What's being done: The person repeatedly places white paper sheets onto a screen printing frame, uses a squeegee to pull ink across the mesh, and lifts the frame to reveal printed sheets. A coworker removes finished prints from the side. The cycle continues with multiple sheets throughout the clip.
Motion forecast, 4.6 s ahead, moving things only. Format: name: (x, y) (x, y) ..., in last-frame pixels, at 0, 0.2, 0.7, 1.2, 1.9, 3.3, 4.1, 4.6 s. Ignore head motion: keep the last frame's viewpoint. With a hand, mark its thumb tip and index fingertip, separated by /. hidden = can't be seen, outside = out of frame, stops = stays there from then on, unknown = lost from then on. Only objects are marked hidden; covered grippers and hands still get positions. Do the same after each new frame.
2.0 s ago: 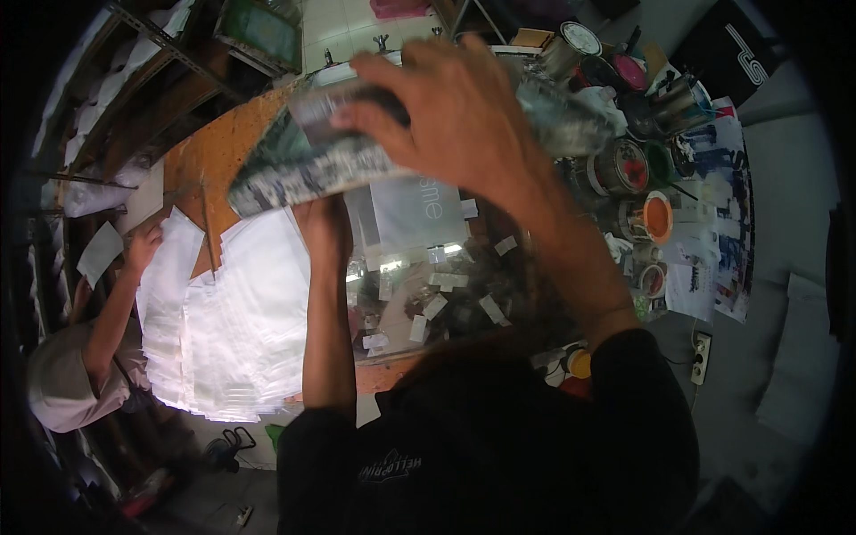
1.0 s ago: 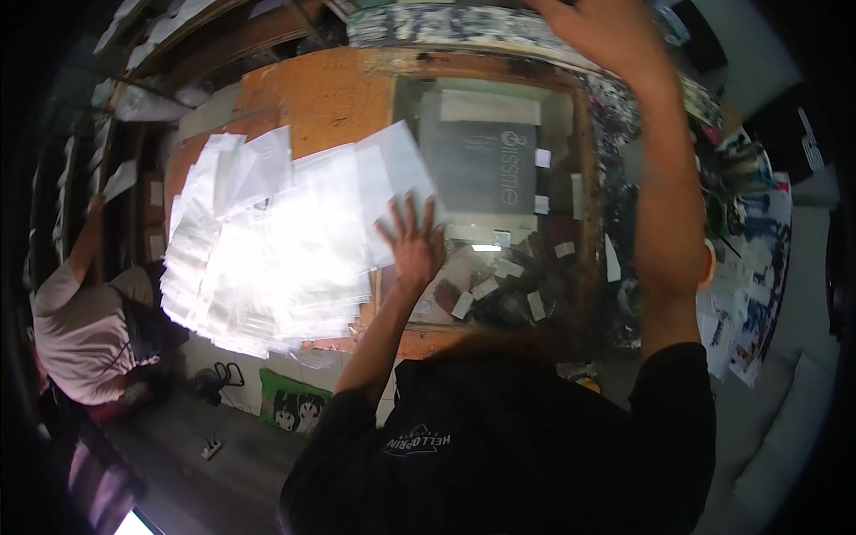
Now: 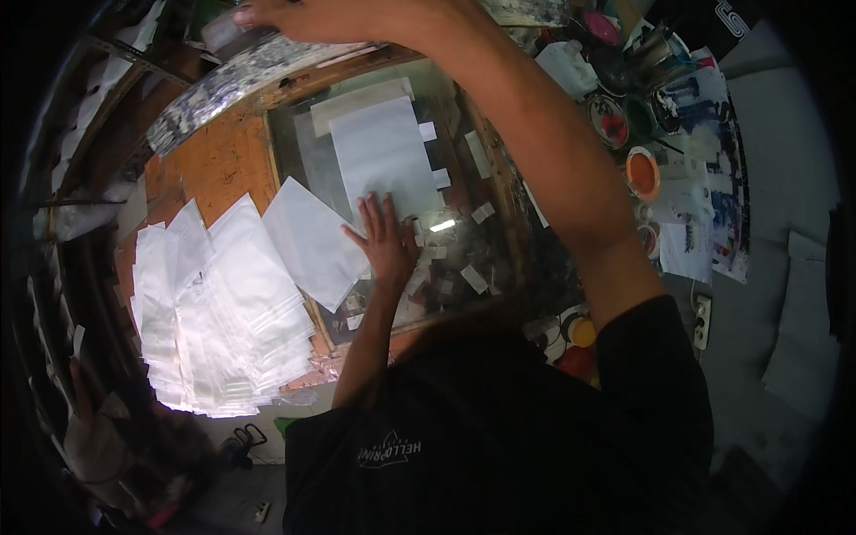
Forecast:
screen printing frame: (321, 47) (355, 55) (373, 143) (378, 147) (379, 144) (284, 34) (328, 53) (384, 140)
squeegee: (254, 23) (283, 34) (378, 110) (378, 111) (388, 215) hidden (250, 30) (395, 198)
translucent white sheet: (385, 160) (224, 232) stops
translucent white sheet: (314, 243) (295, 246) (303, 266) (303, 266) (303, 266) (317, 225) (380, 162) hidden
left hand: (407, 222)/(386, 197) (355, 271)/(326, 254) (352, 263)/(367, 253) (358, 265)/(374, 261) (340, 272)/(348, 262) (359, 253)/(339, 232) (407, 216)/(384, 191) (346, 258)/(361, 246)
right hand: (282, 1)/outside (291, 45)/(317, 23) (387, 116)/(368, 102) (382, 116)/(369, 112) (379, 231)/(373, 206) (266, 3)/outside (260, 1)/(302, 10) (384, 205)/(375, 176)

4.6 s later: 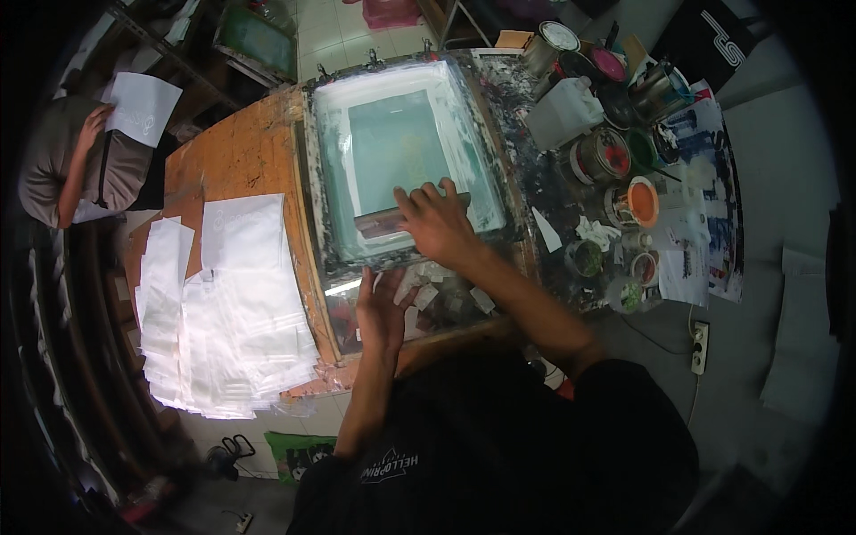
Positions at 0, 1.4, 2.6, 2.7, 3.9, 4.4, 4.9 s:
screen printing frame: (404, 160) (395, 159) (318, 45) (324, 47) (404, 106) (398, 166) (397, 166)
squeegee: (412, 214) (416, 222) (327, 9) (344, 2) (350, 76) (409, 101) (399, 169)
translucent white sheet: hidden (261, 262) (261, 262) (287, 246) (405, 185) hidden hidden
left hand: (362, 268)/(375, 261) (363, 267)/(377, 271) (254, 303)/(237, 292) (329, 285)/(313, 263) (413, 235)/(398, 209) (378, 270)/(388, 266) (371, 275)/(382, 269)
right hand: (401, 221)/(395, 193) (415, 233)/(386, 207) (334, 7)/(353, 3) (337, 10)/(358, 2) (328, 86)/(350, 56) (417, 110)/(403, 103) (407, 175)/(392, 170)

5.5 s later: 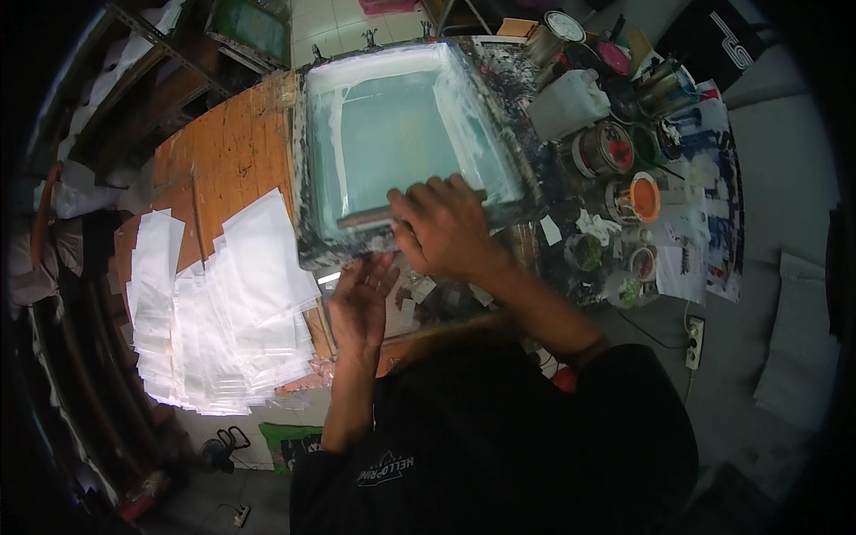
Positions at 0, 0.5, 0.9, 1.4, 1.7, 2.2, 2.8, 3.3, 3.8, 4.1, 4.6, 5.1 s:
screen printing frame: (408, 144) (394, 57) (351, 38) (373, 49) (398, 46) (394, 46) (399, 153) (396, 156) (398, 154) (396, 133) (385, 37) (361, 21)
squeegee: (411, 210) (343, 21) (344, 18) (345, 15) (346, 12) (321, 16) (417, 206) (397, 161) (400, 183) (412, 191) (337, 5) (330, 4)
translucent white sheet: hidden (403, 182) (260, 198) (191, 215) stops
translucent white sheet: (270, 251) (270, 251) (270, 251) (369, 167) (411, 147) (415, 163) hidden hidden hidden hidden (407, 167) (212, 195)
left hand: (353, 266)/(362, 255) (350, 139)/(342, 124) (206, 233)/(198, 230) (414, 202)/(397, 176) (423, 205)/(404, 181) (425, 223)/(410, 199) (369, 256)/(381, 256) (369, 260)/(376, 259) (375, 260)/(387, 261) (353, 255)/(359, 249) (368, 141)/(363, 136) (329, 270)/(305, 251)
right hand: (408, 224)/(398, 199) (345, 13)/(388, 18) outside (330, 10)/(385, 24) outside/(376, 10) (339, 2)/(375, 7) (418, 216)/(396, 184) (400, 165)/(377, 140) (407, 189)/(381, 165) (385, 212)/(375, 168) outside outside

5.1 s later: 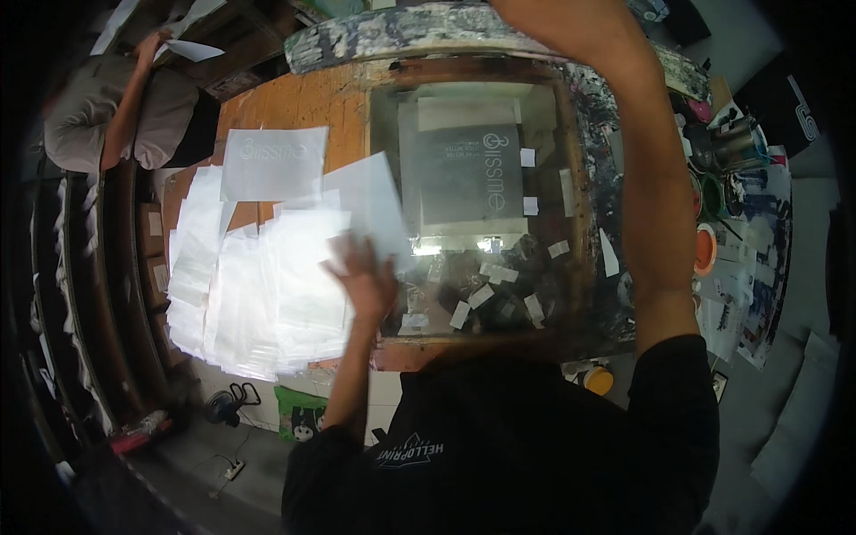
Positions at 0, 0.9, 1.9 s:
screen printing frame: (481, 27) (503, 53) (473, 157)
squeegee: (455, 2) outside (476, 128)
translucent white sheet: (364, 214) (476, 174) hidden
left hand: (388, 260)/(366, 236) (487, 235)/(479, 210) (438, 269)/(448, 267)
right hand: outside outside/(488, 12) (482, 134)/(468, 127)

